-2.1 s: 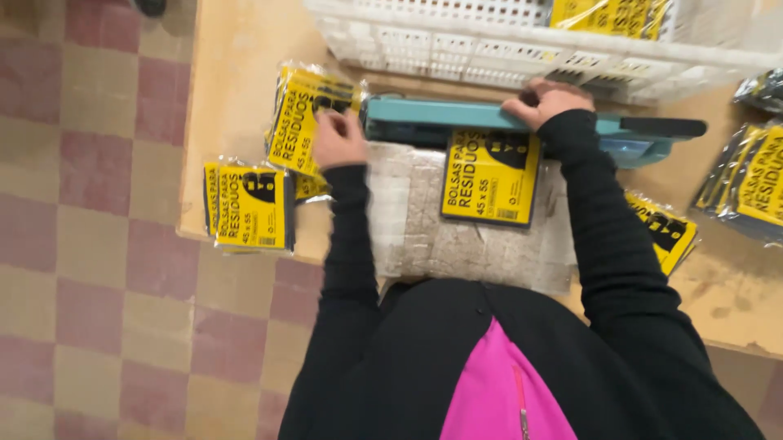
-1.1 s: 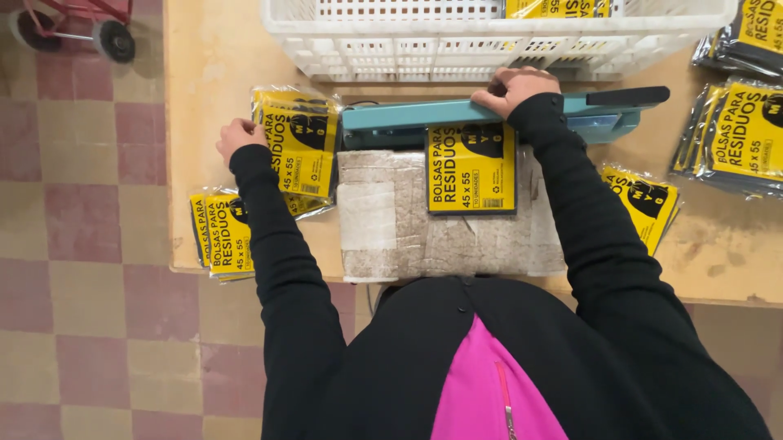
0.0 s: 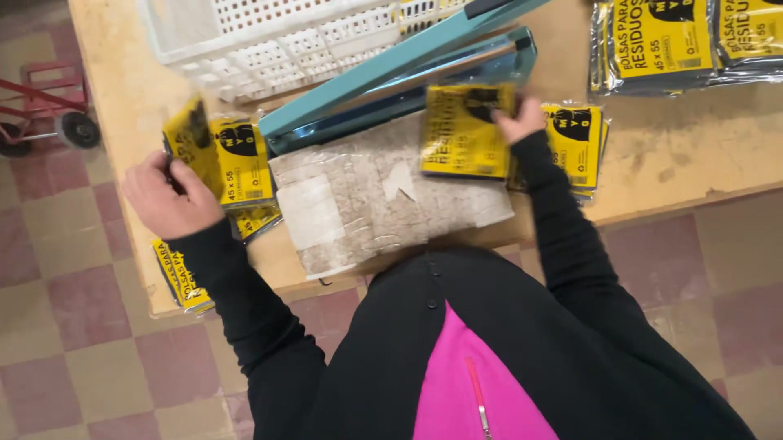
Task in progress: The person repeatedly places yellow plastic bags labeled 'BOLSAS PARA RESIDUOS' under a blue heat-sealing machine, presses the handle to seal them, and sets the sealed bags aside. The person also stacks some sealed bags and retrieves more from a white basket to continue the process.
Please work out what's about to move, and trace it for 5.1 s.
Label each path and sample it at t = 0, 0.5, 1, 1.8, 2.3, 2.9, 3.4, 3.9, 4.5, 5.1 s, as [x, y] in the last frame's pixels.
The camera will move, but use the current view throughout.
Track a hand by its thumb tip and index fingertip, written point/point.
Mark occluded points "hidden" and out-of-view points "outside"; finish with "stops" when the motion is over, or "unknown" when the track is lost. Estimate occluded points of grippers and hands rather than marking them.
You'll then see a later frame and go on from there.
blue heat sealer handle: [410, 55] [410, 55] [410, 55] [429, 62] [423, 85] [419, 85] [417, 81] [430, 62] stops
yellow pack of trash bags: [469, 131] [577, 148] stops
yellow pack of trash bags: [193, 149] [427, 173] [410, 157] [403, 141] [399, 142] [399, 142] [399, 142] [399, 142] [502, 143] [573, 151]
yellow pack of trash bags: [239, 160] [239, 160] [239, 160] [239, 160] [239, 160] [249, 166] [237, 160] [235, 177] [402, 195] [425, 164]
left hand: [176, 164]/[169, 157] [372, 175]/[374, 170] [361, 137]/[360, 139] [359, 127]/[352, 130] [288, 135]/[284, 147] [214, 161]/[210, 165] [195, 154]/[189, 158] [206, 192]/[201, 189] [346, 206]/[341, 199] [372, 157]/[373, 155]
right hand: [493, 115]/[510, 96] [509, 150]/[535, 107] [442, 95]/[442, 99] [383, 61]/[405, 46] [396, 84]/[416, 74] [391, 85]/[409, 74] [386, 79]/[406, 70] [415, 90]/[422, 92] [533, 127]/[549, 108] [459, 123]/[458, 122]

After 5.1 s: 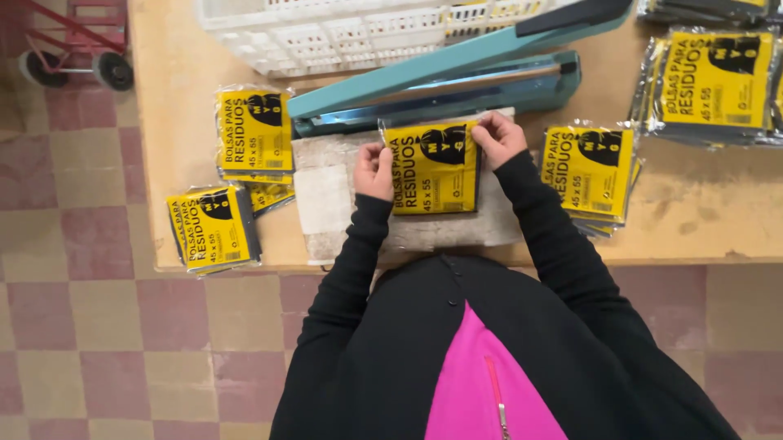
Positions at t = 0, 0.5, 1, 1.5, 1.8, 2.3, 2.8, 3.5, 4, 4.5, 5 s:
blue heat sealer handle: [455, 59] [455, 59] [454, 77] [447, 96] [446, 95] [443, 96] [440, 93] [456, 75] stops
yellow pack of trash bags: [432, 166] [417, 150] [414, 148] [405, 152] [405, 152] [405, 152] [405, 152] [419, 154] [575, 166] stops
yellow pack of trash bags: [254, 131] [254, 131] [254, 131] [254, 131] [254, 131] [264, 144] [259, 141] [272, 168] [435, 198] [422, 172] [423, 158]
left hand: [381, 150]/[382, 148] [380, 129]/[370, 129] [378, 132]/[368, 129] [343, 130]/[334, 135] [244, 123]/[223, 122] [238, 127]/[228, 133] [233, 128]/[228, 131] [227, 170]/[220, 173] [382, 189]/[380, 185] [378, 151]/[374, 154] [378, 132]/[372, 135]
right hand: [475, 131]/[474, 129] [453, 99]/[463, 103] [406, 71]/[425, 58] [416, 93]/[434, 84] [419, 90]/[434, 83] [416, 92]/[432, 85] [413, 87]/[432, 79] [448, 139]/[469, 108] [572, 168]/[617, 134] [458, 128]/[458, 130] [460, 108]/[470, 110]

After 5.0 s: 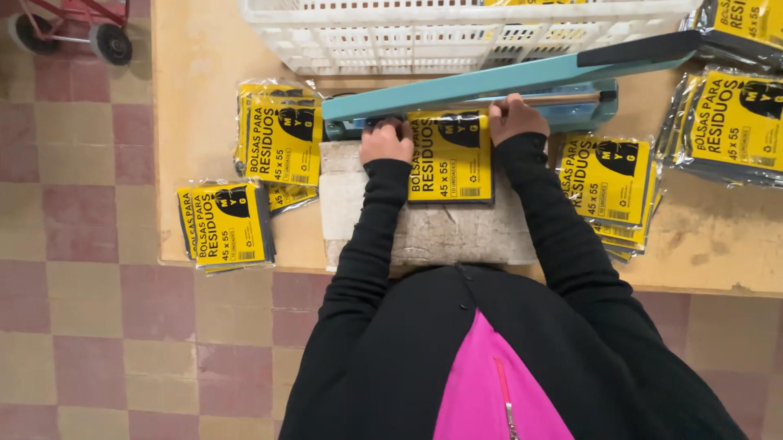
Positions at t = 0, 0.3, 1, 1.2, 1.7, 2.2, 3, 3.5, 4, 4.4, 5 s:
blue heat sealer handle: [507, 79] [506, 75] [488, 97] [490, 97] [486, 94] [513, 78] [513, 78] [513, 78] [513, 78] [513, 87] [496, 112]
yellow pack of trash bags: [450, 155] [452, 152] [454, 156] [454, 156] [454, 156] [454, 156] [608, 186] stops
yellow pack of trash bags: [283, 139] [283, 139] [283, 139] [283, 139] [278, 127] [258, 182] [484, 222] [467, 184] [459, 159] [459, 160] [463, 167]
left hand: [405, 123]/[398, 125] [407, 121]/[399, 125] [332, 116]/[328, 123] [271, 115]/[246, 112] [248, 108]/[236, 109] [218, 155]/[211, 149] [419, 197]/[416, 191] [415, 145]/[413, 145] [414, 123]/[404, 124] [414, 124]/[407, 128] [325, 127]/[322, 138]
right hand: [493, 107]/[502, 110] [465, 76]/[484, 81] [460, 90]/[475, 81] [462, 88]/[476, 79] [455, 83]/[472, 75] [505, 91]/[505, 94] [621, 177]/[651, 165] [506, 132]/[503, 136] [499, 110]/[511, 116] [468, 71]/[489, 63] [469, 105]/[490, 93]

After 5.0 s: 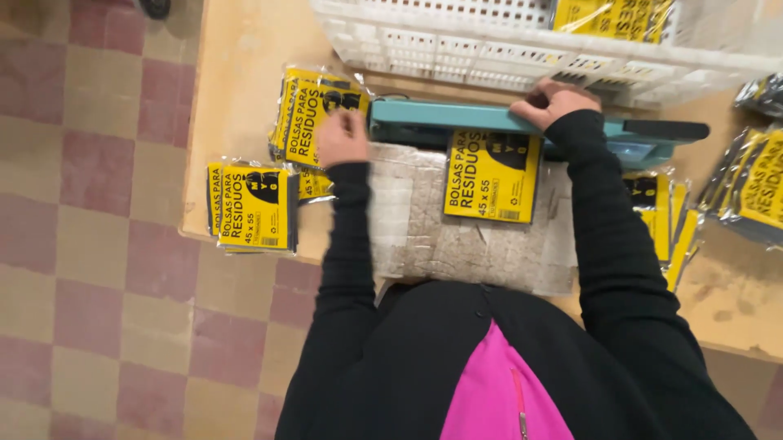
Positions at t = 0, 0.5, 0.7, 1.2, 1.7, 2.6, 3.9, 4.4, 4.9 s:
blue heat sealer handle: [537, 121] [541, 123] [538, 120] [549, 111] [557, 96] [557, 96] [554, 125] stops
yellow pack of trash bags: [492, 175] [492, 175] [492, 175] [492, 175] [498, 169] [655, 220] stops
yellow pack of trash bags: [322, 119] [326, 128] [321, 123] [344, 109] [458, 238] [501, 201] [508, 179] stops
yellow pack of trash bags: hidden hidden hidden [331, 123] [331, 123] [331, 123] [331, 123] [326, 117] [321, 111]
left hand: [361, 113]/[356, 125] [300, 109]/[285, 110] [287, 98]/[277, 98] [311, 127]/[310, 126] [399, 220]/[403, 219] [462, 161]/[459, 161] [433, 134]/[419, 149] [300, 107]/[283, 106] [288, 93]/[281, 96]
right hand: [511, 111]/[533, 101] [516, 108]/[537, 101] [512, 105]/[536, 98] [551, 84]/[555, 87] [526, 158]/[557, 142] [550, 153]/[547, 157] [526, 118]/[541, 105] [525, 117]/[542, 107] [517, 111]/[534, 100]

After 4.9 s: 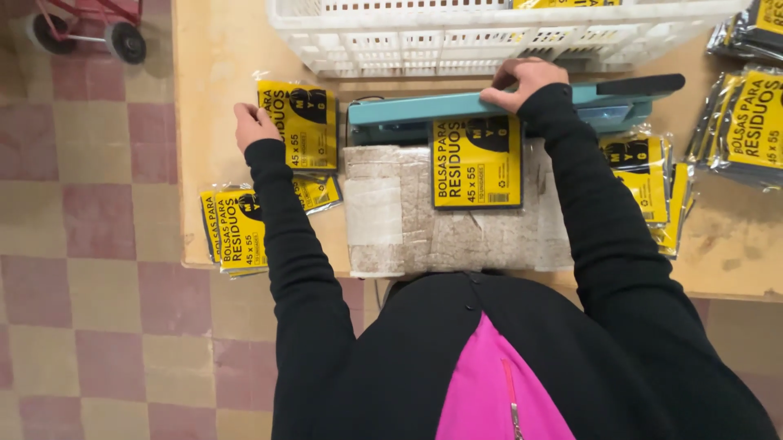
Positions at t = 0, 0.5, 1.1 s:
blue heat sealer handle: [514, 100] [573, 112] [573, 112]
yellow pack of trash bags: [477, 161] [477, 161] [589, 174]
yellow pack of trash bags: [297, 125] [286, 153] [462, 204]
left hand: [263, 112]/[257, 116] [251, 159]/[249, 158] [403, 192]/[402, 189]
right hand: [483, 97]/[499, 84] [516, 131]/[520, 130] [618, 172]/[643, 150]

